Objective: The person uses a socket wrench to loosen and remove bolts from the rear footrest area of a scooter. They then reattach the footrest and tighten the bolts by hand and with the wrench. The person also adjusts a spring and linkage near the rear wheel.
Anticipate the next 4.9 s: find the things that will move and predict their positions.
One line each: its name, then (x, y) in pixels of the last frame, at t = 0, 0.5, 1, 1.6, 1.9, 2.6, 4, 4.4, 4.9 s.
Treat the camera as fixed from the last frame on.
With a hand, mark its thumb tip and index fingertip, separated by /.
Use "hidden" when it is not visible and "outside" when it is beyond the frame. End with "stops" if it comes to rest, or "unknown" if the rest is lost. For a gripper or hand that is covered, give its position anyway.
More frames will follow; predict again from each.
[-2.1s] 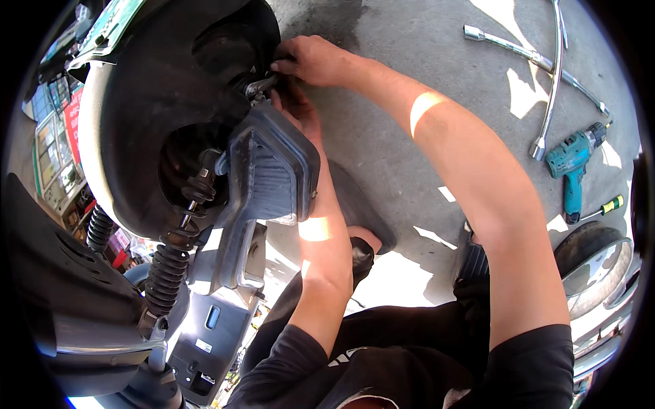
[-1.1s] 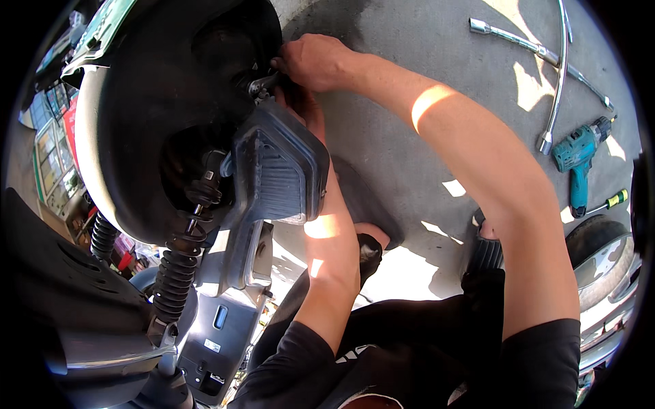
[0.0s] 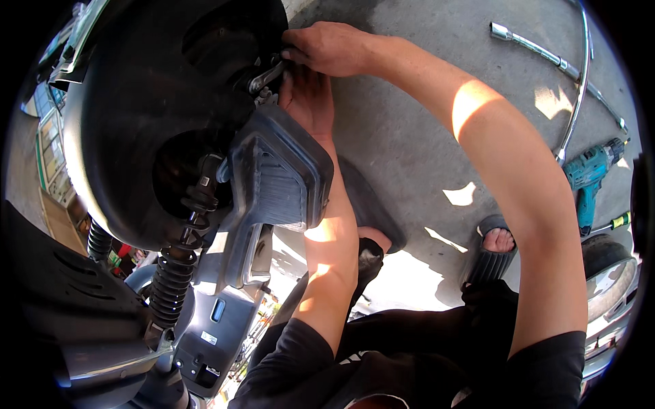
left hand: (285, 75)/(287, 53) (281, 80)/(282, 57) (288, 76)/(290, 57) (276, 64)/(286, 46) (278, 71)/(287, 56) (277, 68)/(286, 63) (281, 75)/(280, 95) (275, 73)/(283, 67) (273, 72)/(279, 58)
right hand: (285, 58)/(294, 49) (282, 56)/(296, 56) (281, 52)/(296, 54) (282, 53)/(300, 54) (294, 59)/(305, 59) (288, 55)/(298, 47) (298, 66)/(281, 54) (284, 61)/(283, 53) (274, 57)/(293, 53)

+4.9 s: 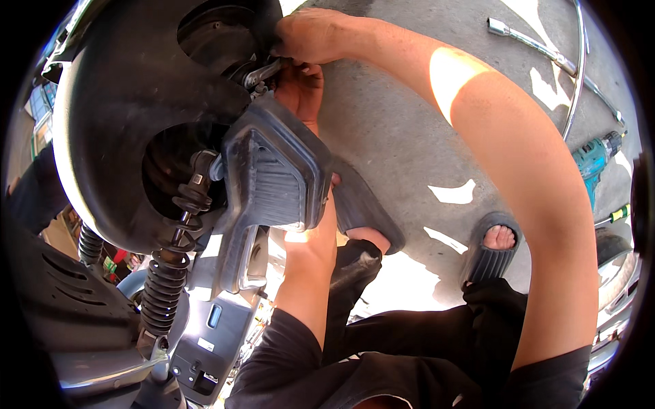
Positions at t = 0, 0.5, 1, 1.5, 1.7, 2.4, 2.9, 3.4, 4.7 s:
metal brake linkage arm: (262, 74) (265, 73) (268, 70) (266, 69) (261, 73) (264, 72) (264, 70) (265, 71) (238, 69)
left hand: (267, 69)/(274, 54) (275, 65)/(281, 48) (280, 78)/(284, 61) (272, 76)/(276, 62) (269, 76)/(273, 64) (270, 76)/(279, 64) (268, 76)/(279, 58) (275, 74)/(282, 54) (251, 75)/(256, 61)
right hand: (269, 53)/(288, 49) (286, 46)/(280, 39) (277, 45)/(272, 44) (287, 45)/(289, 41) (265, 48)/(273, 48) (281, 43)/(279, 62) (284, 38)/(282, 57) (285, 46)/(274, 48) (543, 100)/(526, 90)

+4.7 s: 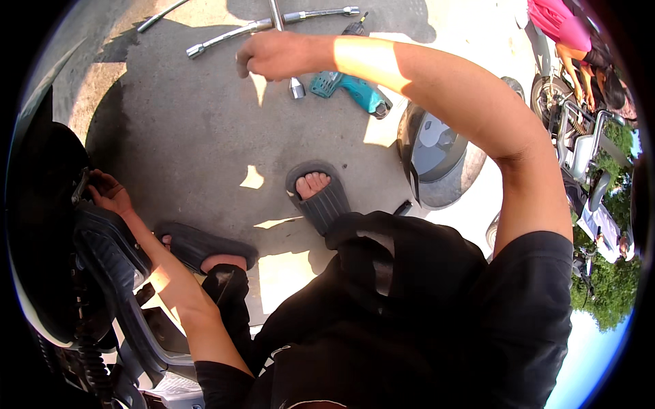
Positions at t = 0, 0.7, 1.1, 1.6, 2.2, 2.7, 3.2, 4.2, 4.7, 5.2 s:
yellow-green screwdriver: hidden (424, 88) (440, 71) (161, 103) (91, 132) (101, 146) (114, 138) (140, 122) (245, 113) (222, 91)
metal brake linkage arm: (80, 187) (82, 179) (96, 162) (94, 172) (99, 176) (97, 175) (95, 181) (94, 178) (85, 186) (90, 181)
left hand: (90, 188)/(89, 174) (91, 182)/(92, 167) (102, 171)/(101, 162) (98, 178)/(96, 169) (99, 182)/(100, 169) (101, 182)/(102, 172) (99, 185)/(102, 175) (99, 183)/(102, 174) (98, 182)/(94, 169) (94, 171)/(90, 154)
right hand: (258, 64)/(249, 68) (429, 76)/(434, 73) (441, 51)/(447, 63) (169, 95)/(180, 108) (95, 132)/(93, 121) (102, 131)/(104, 122) (88, 110)/(92, 99) (154, 127)/(164, 119) (256, 127)/(265, 118) (140, 120)/(147, 111)

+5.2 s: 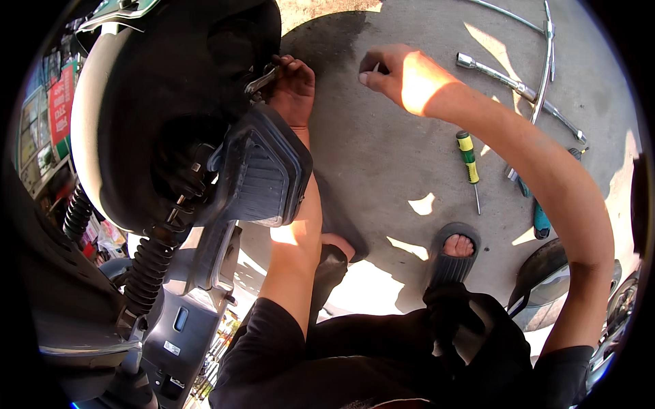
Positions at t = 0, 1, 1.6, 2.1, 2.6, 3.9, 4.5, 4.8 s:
right hand: (372, 74)/(378, 68) (276, 62)/(289, 61) (283, 64)/(290, 65) (274, 87)/(274, 82) (268, 93)/(270, 86) (280, 68)/(283, 67) (272, 61)/(281, 58) (271, 60)/(280, 56)

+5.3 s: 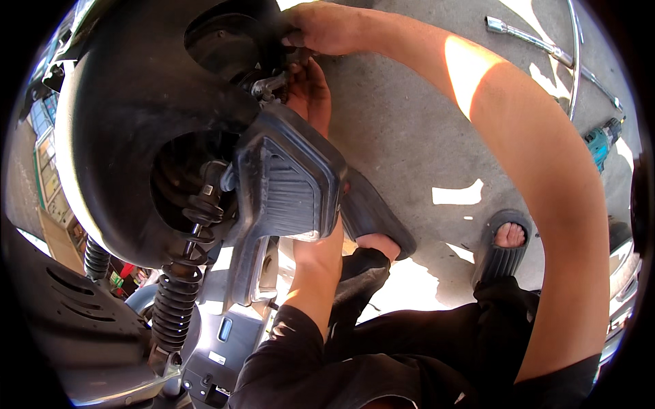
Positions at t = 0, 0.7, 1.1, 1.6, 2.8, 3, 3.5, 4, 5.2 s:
right hand: (290, 38)/(284, 36) (286, 55)/(292, 50) (296, 56)/(292, 49) (282, 48)/(289, 48) (264, 54)/(278, 48) (267, 47)/(290, 54) (269, 50)/(290, 52) (260, 51)/(283, 53) (298, 31)/(279, 60)

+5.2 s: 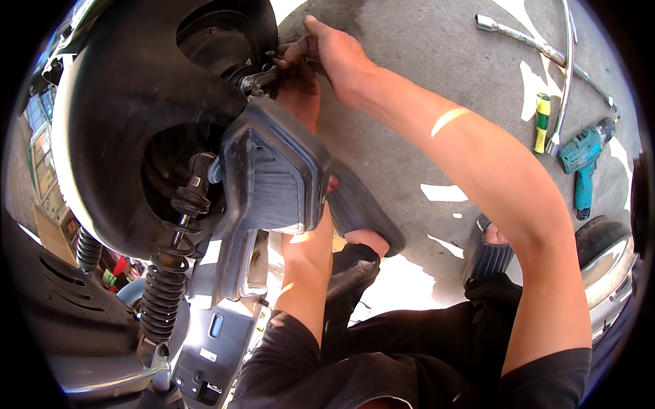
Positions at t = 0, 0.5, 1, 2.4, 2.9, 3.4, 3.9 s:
right hand: (295, 27)/(276, 55) (305, 23)/(285, 45) (292, 32)/(280, 58) (263, 52)/(282, 53) (263, 60)/(280, 58) (261, 53)/(271, 53) (259, 56)/(272, 53)

